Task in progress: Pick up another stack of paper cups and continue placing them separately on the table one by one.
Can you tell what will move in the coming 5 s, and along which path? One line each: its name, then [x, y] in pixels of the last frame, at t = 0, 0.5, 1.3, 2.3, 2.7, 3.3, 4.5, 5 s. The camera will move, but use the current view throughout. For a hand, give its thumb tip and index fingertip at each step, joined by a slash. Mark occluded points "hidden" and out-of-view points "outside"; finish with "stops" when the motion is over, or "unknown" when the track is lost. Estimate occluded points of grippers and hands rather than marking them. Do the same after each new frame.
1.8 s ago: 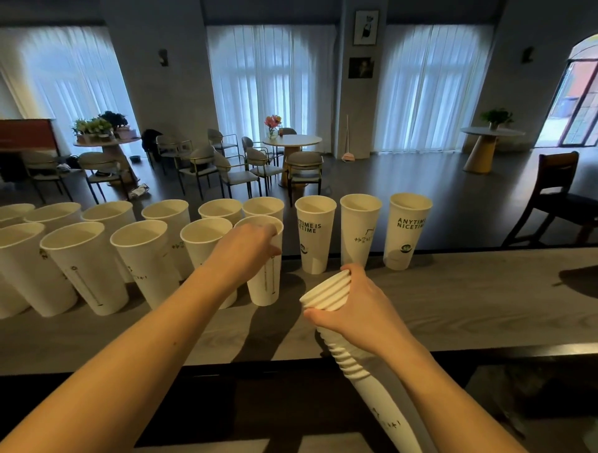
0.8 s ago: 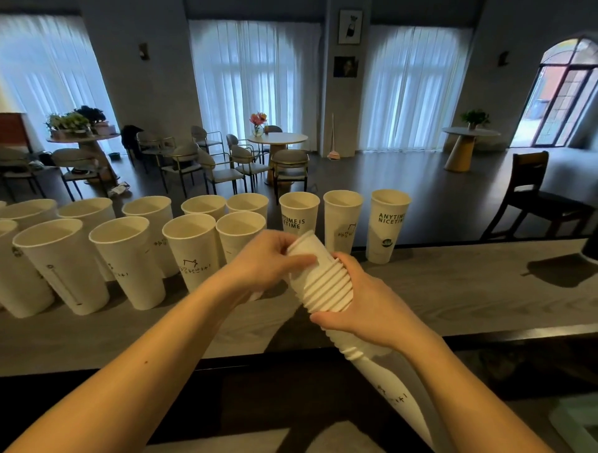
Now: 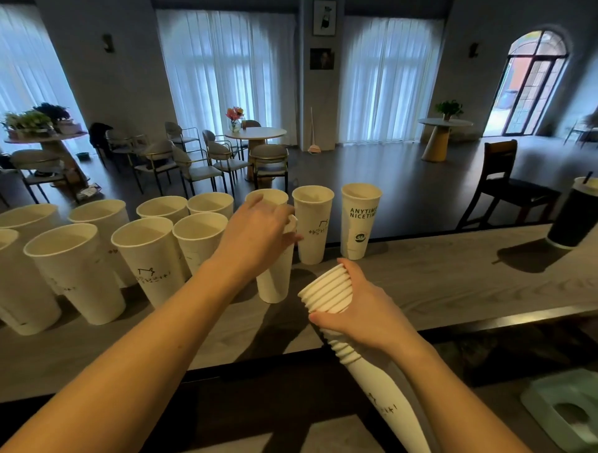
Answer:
stack of white paper cups: [364, 360] [368, 370] [424, 373] [458, 388] [487, 394] [464, 372] outside outside
white paper cup: [276, 262] [265, 254] stops
white paper cup: hidden [310, 270] [325, 259] [318, 241] stops
white paper cup: hidden hidden hidden [398, 274] [389, 253] [392, 250] hidden hidden
left hand: [304, 233]/[293, 212] [326, 260]/[327, 281] [346, 235]/[341, 228] [412, 272]/[412, 267] [404, 229]/[401, 227] [418, 223]/[416, 225] outside outside
right hand: [308, 317]/[336, 253] [309, 328]/[324, 261] [371, 319]/[399, 265] [394, 331]/[418, 269] [429, 312]/[474, 270] [398, 298]/[438, 244] outside outside

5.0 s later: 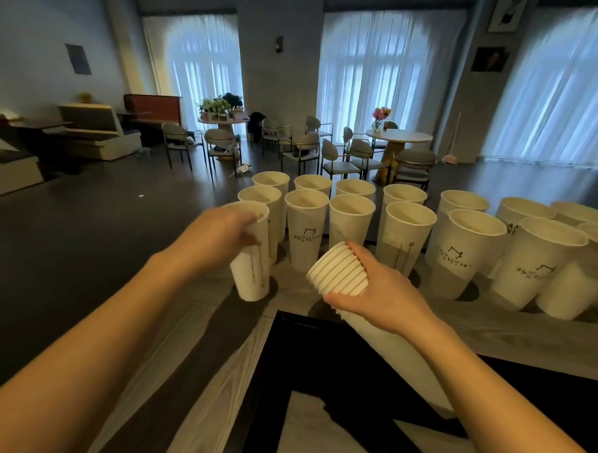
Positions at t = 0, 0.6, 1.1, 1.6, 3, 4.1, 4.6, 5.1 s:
stack of white paper cups: [378, 327] [382, 326] [406, 330] [428, 333] [517, 353] outside outside outside
white paper cup: hidden hidden [322, 240] [294, 258] [287, 257] stops
white paper cup: hidden hidden hidden hidden hidden [460, 263] [418, 281] [415, 273]
left hand: [258, 237]/[255, 229] [310, 228]/[316, 226] [325, 231]/[326, 221] [305, 249]/[313, 233] [371, 262]/[370, 243] [478, 238]/[482, 233] [463, 253]/[463, 216] outside
right hand: [325, 295]/[344, 235] [321, 294]/[340, 229] [345, 306]/[362, 235] [374, 300]/[400, 242] [449, 318]/[458, 251] [532, 353]/[525, 267] [535, 345]/[532, 263] [587, 356]/[581, 268]

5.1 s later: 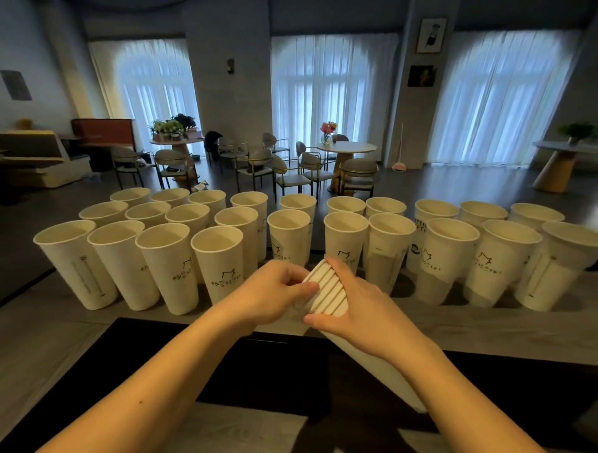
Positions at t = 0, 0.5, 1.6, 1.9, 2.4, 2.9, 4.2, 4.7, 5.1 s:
stack of white paper cups: [364, 336] [403, 337] [444, 341] [466, 353] [476, 356] [498, 357] [547, 374] [541, 381] outside
white paper cup: [316, 276] [286, 276] [279, 273] stops
white paper cup: hidden hidden [384, 266] [347, 281] stops
white paper cup: hidden hidden hidden hidden hidden [442, 275] [405, 277] stops
white paper cup: hidden hidden hidden hidden hidden hidden [510, 302] [494, 305] [560, 292]
left hand: [319, 281]/[325, 291] [296, 259]/[298, 250] [397, 270]/[395, 269] [366, 271]/[359, 260] [425, 256]/[413, 227] [461, 278]/[461, 278] [521, 303]/[517, 327] [511, 314]/[513, 314] [549, 266]/[549, 276]
right hand: [304, 319]/[324, 249] [347, 315]/[365, 253] [380, 315]/[397, 254] [406, 316]/[430, 269] [409, 316]/[432, 266] [430, 326]/[445, 269] [470, 325]/[495, 286] [461, 343]/[481, 291] [534, 358]/[543, 305]

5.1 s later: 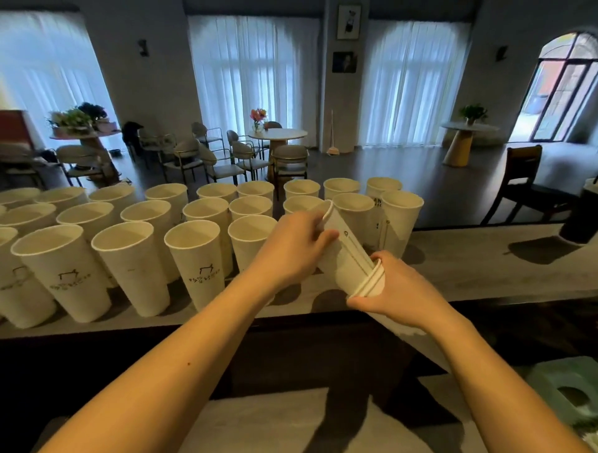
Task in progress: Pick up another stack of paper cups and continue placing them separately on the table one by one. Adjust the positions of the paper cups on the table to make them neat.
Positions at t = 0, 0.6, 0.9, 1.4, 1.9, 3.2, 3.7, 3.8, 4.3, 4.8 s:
stack of white paper cups: [397, 318] [406, 301] [412, 301] [431, 298] hidden hidden hidden hidden hidden hidden
white paper cup: [342, 248] [321, 260] [328, 261] [319, 246] stops
white paper cup: hidden hidden hidden [400, 249] [414, 236] [371, 255] stops
white paper cup: hidden hidden hidden hidden [463, 303] [441, 249] [441, 249] [433, 247] [414, 250] [413, 248]
left hand: [339, 227]/[335, 235] [338, 243]/[338, 228] [353, 230]/[345, 217] [419, 254]/[417, 274] [419, 221]/[410, 226] [383, 248]/[384, 230] [388, 242]/[385, 222] [383, 244]/[383, 226] [366, 247]/[377, 227] [369, 253]/[373, 217]
right hand: [344, 306]/[363, 261] [357, 280]/[374, 236] [362, 276]/[382, 231] [375, 278]/[393, 219] [398, 283]/[418, 235] [422, 240]/[473, 204] [426, 238]/[436, 218] [427, 237]/[423, 225] [407, 237]/[405, 227] [401, 246]/[404, 219]

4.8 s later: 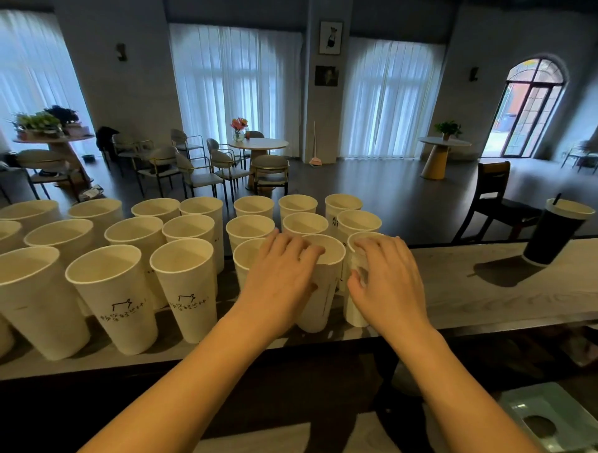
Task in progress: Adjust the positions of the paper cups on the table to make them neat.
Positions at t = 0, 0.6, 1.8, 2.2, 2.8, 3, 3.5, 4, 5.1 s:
white paper cup: [250, 230] [250, 230] [249, 234] [264, 231] [256, 232] stops
white paper cup: [190, 290] [190, 290] [190, 290] [190, 290] [190, 290] [180, 294] stops
white paper cup: [254, 276] [251, 290] [252, 296] [256, 292] [254, 289] [253, 289] [254, 286] [259, 273] [259, 273]
white paper cup: [317, 284] [304, 286] [305, 271] stops
left hand: [315, 285]/[320, 244] [265, 288]/[264, 257] [245, 231]/[253, 219] [254, 232]/[248, 238] [209, 243]/[198, 235] [205, 288]/[193, 280] [190, 256]/[194, 253] [195, 240]/[199, 234] [167, 230]/[185, 206]
right hand: [352, 276]/[355, 246] [300, 275]/[290, 250] [247, 302]/[233, 269] [259, 307]/[243, 274] [246, 292]/[239, 264] [244, 294]/[237, 265] [213, 292]/[210, 256] [196, 296]/[182, 278] [174, 296]/[162, 266]

